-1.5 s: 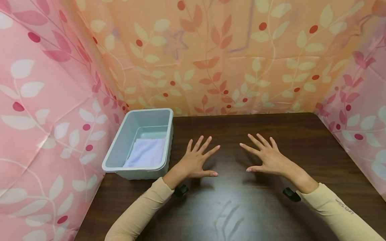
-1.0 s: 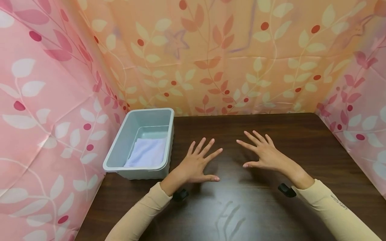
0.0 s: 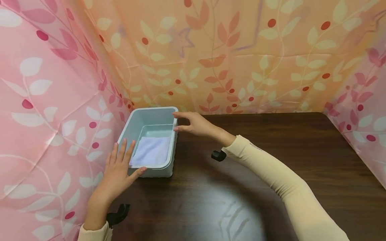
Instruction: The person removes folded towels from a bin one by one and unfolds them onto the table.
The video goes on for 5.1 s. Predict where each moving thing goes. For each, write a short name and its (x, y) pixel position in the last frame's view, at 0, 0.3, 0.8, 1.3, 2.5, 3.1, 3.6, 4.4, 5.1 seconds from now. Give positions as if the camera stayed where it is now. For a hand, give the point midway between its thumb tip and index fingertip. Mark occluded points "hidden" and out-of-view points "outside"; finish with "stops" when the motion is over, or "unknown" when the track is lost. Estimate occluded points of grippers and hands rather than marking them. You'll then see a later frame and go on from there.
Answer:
lavender towel: (151, 152) (151, 152) (151, 152) (151, 152) (151, 152) (151, 152) (151, 152) (149, 152) (145, 148)
left hand: (138, 156) (124, 155) (119, 157) unknown
right hand: (171, 122) (153, 115) (135, 115) (136, 120) (139, 132) (138, 137) (138, 138) (139, 138) (126, 129)

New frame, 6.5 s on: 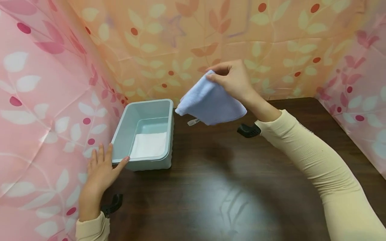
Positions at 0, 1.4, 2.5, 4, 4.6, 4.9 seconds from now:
lavender towel: (211, 102) (218, 140) stops
right hand: (204, 73) (227, 116) (208, 132) (199, 151) (201, 149) (202, 148)

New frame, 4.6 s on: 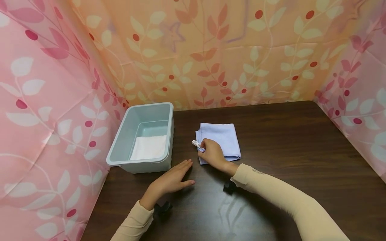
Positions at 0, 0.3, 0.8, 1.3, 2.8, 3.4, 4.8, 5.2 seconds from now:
lavender towel: (218, 143) (219, 143) (218, 143) (218, 143) (232, 142) stops
right hand: (200, 151) (201, 150) (204, 143) (209, 139) (273, 138) (277, 152) (211, 146) (192, 159)

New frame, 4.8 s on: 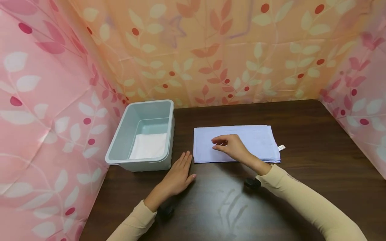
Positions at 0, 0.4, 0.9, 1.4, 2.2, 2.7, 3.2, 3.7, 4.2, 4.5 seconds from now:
right hand: (212, 145) (192, 158) (193, 160) (197, 146) (208, 119) (213, 114) (213, 116) (214, 115) (234, 115) (253, 129)

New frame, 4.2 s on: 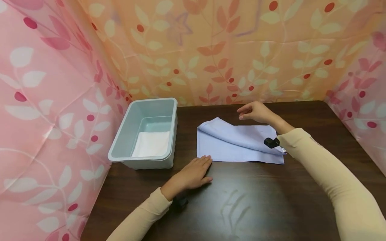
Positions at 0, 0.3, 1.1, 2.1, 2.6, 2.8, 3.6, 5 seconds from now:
right hand: (239, 115) (257, 129) (281, 154) (278, 108) (271, 114) (271, 117) (264, 114) (261, 156)

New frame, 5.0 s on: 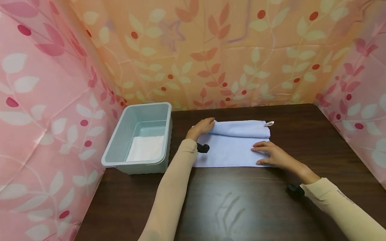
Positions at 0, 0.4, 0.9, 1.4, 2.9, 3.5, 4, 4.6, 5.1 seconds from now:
lavender towel: (232, 143) (232, 143) (230, 143) (232, 143) (235, 144) (234, 145) (222, 146) (217, 146) (216, 146)
left hand: (214, 120) (213, 121) (209, 120) (204, 120) (222, 139) (216, 165) (202, 168) (197, 167) (195, 168)
right hand: (254, 158) (254, 158) (254, 159) (260, 164) (259, 151) (246, 136) (235, 138) (229, 139) (229, 134)

